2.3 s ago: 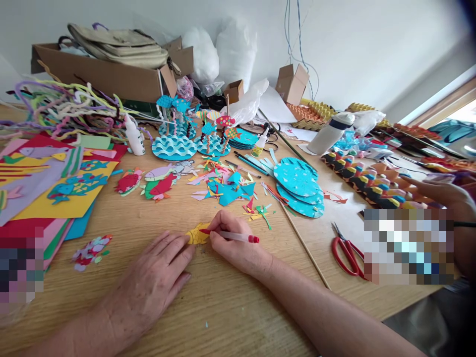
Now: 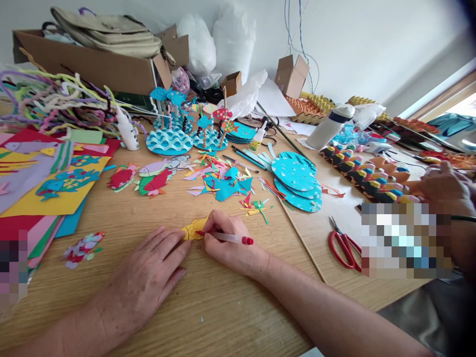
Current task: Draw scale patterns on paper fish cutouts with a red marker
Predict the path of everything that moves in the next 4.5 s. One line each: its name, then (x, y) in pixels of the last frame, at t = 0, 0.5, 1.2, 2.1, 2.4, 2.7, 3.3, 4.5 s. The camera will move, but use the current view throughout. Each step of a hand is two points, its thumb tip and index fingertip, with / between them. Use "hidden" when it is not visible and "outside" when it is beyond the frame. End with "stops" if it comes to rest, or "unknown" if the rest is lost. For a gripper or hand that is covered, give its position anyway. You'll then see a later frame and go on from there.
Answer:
red marker with translucent barrel: (225, 237) (225, 237) (224, 236) (227, 237) (226, 236) (232, 225) (232, 230) (235, 233)
right hand: (208, 237)/(207, 235) (208, 237)/(207, 235) (208, 237)/(207, 236) (211, 239)/(210, 238) (211, 237)/(211, 236) (215, 228)/(215, 228) (216, 231)/(213, 230) (212, 233)/(211, 234)

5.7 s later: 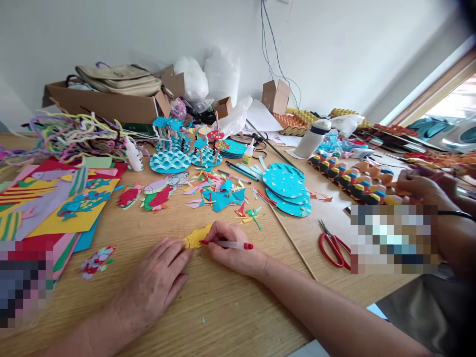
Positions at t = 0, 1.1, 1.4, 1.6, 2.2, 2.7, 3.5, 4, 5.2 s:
red marker with translucent barrel: (227, 244) (226, 244) (227, 244) (228, 244) (226, 241) (223, 243) (226, 245) (230, 238) (230, 235)
right hand: (212, 247)/(208, 245) (212, 247)/(209, 245) (213, 246)/(212, 245) (213, 247)/(212, 246) (210, 243)/(209, 241) (207, 244)/(206, 243) (211, 247)/(210, 244) (214, 240)/(212, 240) (210, 235)/(212, 234)

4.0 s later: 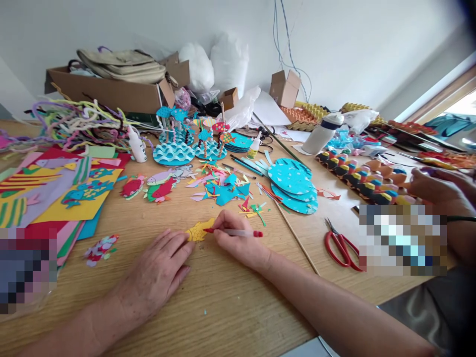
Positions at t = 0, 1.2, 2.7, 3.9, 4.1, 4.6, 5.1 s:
red marker with translucent barrel: (234, 232) (235, 229) (226, 230) (224, 233) (224, 234) (225, 235) (226, 231)

